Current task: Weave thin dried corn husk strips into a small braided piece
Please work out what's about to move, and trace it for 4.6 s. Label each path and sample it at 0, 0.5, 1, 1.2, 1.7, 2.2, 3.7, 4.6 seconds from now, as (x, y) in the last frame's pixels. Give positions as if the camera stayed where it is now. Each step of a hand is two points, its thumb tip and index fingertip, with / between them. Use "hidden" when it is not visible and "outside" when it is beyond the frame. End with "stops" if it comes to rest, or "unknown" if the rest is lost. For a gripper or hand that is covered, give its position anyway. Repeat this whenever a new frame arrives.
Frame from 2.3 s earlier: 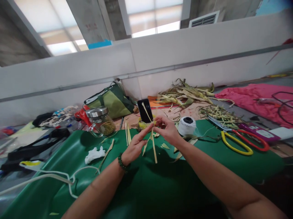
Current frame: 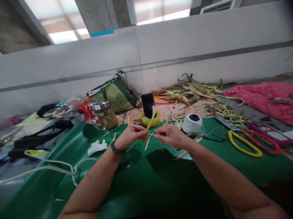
braided corn husk strips: (146, 130) (149, 132) (144, 129) (145, 130) (143, 130) (143, 118) (141, 126) (148, 122)
left hand: (151, 133)/(149, 133) (155, 137)/(153, 137) (146, 124)/(150, 132) (151, 130)/(151, 134) (149, 132)/(148, 133) (148, 120)/(146, 122) (147, 126)/(143, 128) (150, 117)/(152, 126)
right hand: (154, 136)/(159, 142) (150, 131)/(151, 130) (154, 124)/(155, 125) (154, 123)/(155, 125) (158, 119)/(160, 120) (189, 77)/(188, 84) (158, 135)/(165, 136) (155, 124)/(154, 126)

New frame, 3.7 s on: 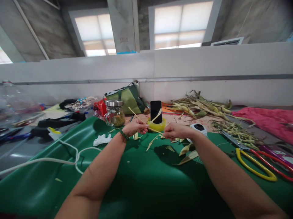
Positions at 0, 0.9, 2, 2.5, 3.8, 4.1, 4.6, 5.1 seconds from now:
braided corn husk strips: (146, 125) (154, 122) (156, 124) (157, 121) (152, 125) (153, 125) (153, 125) (158, 125)
left hand: (152, 126)/(148, 128) (156, 119)/(156, 128) (159, 128)/(160, 124) (159, 119)/(159, 127) (157, 130)/(157, 130) (157, 131)/(157, 131) (158, 131)/(158, 130) (160, 127)/(159, 131)
right hand: (161, 135)/(168, 139) (160, 124)/(159, 126) (157, 127)/(158, 129) (156, 123)/(158, 126) (147, 137)/(147, 138) (147, 137)/(146, 138) (148, 135)/(147, 137) (157, 121)/(160, 126)

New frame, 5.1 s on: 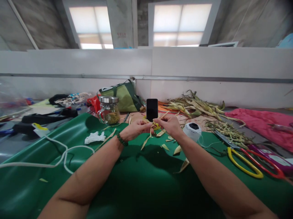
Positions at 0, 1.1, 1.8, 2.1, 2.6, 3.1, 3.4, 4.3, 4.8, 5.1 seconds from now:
left hand: (155, 125)/(154, 130) (156, 124)/(152, 131) (153, 122)/(151, 128) (154, 123)/(151, 130) (156, 127)/(154, 133) (157, 130)/(152, 136) (155, 130)/(152, 134) (152, 129)/(151, 135) (154, 131)/(152, 136) (154, 135)/(153, 139)
right hand: (152, 119)/(155, 124) (153, 126)/(150, 131) (153, 120)/(156, 124) (158, 116)/(162, 122) (155, 117)/(153, 118) (153, 127)/(151, 128) (150, 130)/(148, 132) (153, 127)/(152, 131) (150, 126)/(150, 125) (152, 124)/(151, 127)

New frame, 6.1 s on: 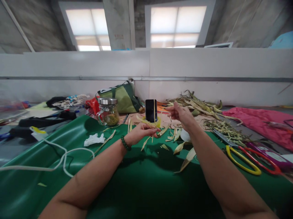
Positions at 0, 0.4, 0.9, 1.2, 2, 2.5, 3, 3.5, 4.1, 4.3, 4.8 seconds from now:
braided corn husk strips: (155, 126) (152, 125) (148, 121) (145, 120) (150, 127) (153, 128) (152, 129) (147, 119) (153, 121) (154, 120) (156, 117)
left hand: (160, 132)/(159, 136) (159, 131)/(159, 131) (153, 121)/(152, 124) (151, 118)/(149, 122) (158, 130)/(156, 131) (161, 134)/(160, 137) (159, 128)/(158, 134) (151, 119)/(151, 120) (157, 125)/(157, 122) (154, 124)/(156, 119) (151, 133)/(158, 118)
right hand: (170, 103)/(166, 113) (153, 122)/(157, 127) (148, 131)/(154, 138) (158, 135)/(165, 140) (160, 114)/(164, 123) (151, 127)/(154, 130) (157, 128)/(159, 132) (160, 113)/(159, 118) (155, 121)/(154, 123) (159, 117)/(161, 117) (154, 122)/(156, 126)

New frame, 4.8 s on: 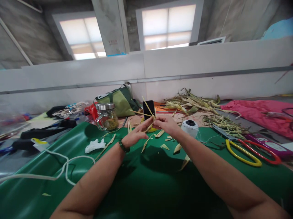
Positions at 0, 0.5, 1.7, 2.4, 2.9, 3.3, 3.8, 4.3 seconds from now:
braided corn husk strips: (153, 118) (149, 121) (145, 121) (150, 125) (149, 125) (146, 122) (145, 124) (149, 129)
left hand: (150, 134)/(156, 119) (152, 122)/(152, 119) (149, 122)/(149, 121) (151, 121)/(155, 126) (153, 125)/(151, 126) (148, 119)/(149, 124) (147, 120)/(148, 125) (155, 133)/(154, 134)
right hand: (152, 123)/(154, 126) (150, 126)/(150, 125) (152, 123)/(153, 123) (153, 119)/(157, 125) (154, 131)/(156, 135) (156, 130)/(160, 135) (152, 128)/(161, 133) (151, 123)/(155, 130)

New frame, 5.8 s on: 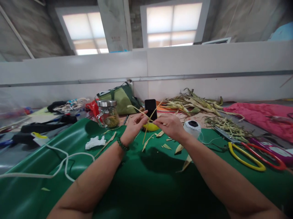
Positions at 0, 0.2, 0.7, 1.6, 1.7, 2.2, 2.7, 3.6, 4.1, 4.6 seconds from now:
braided corn husk strips: (149, 119) (147, 120) (150, 127) (149, 127) (149, 128) (151, 127) stops
left hand: (148, 117)/(151, 118) (151, 119)/(152, 123) (156, 128)/(154, 132) (155, 129)/(153, 133) (155, 128)/(152, 132) (156, 127)/(154, 131) (155, 124)/(154, 130) (154, 126)/(151, 128) (154, 124)/(153, 124) (153, 130)/(153, 126)
right hand: (153, 121)/(153, 125) (151, 123)/(152, 124) (155, 116)/(156, 122) (164, 108)/(166, 113) (170, 104)/(171, 109) (152, 118)/(155, 125) (150, 134)/(157, 137) (151, 128)/(151, 130) stops

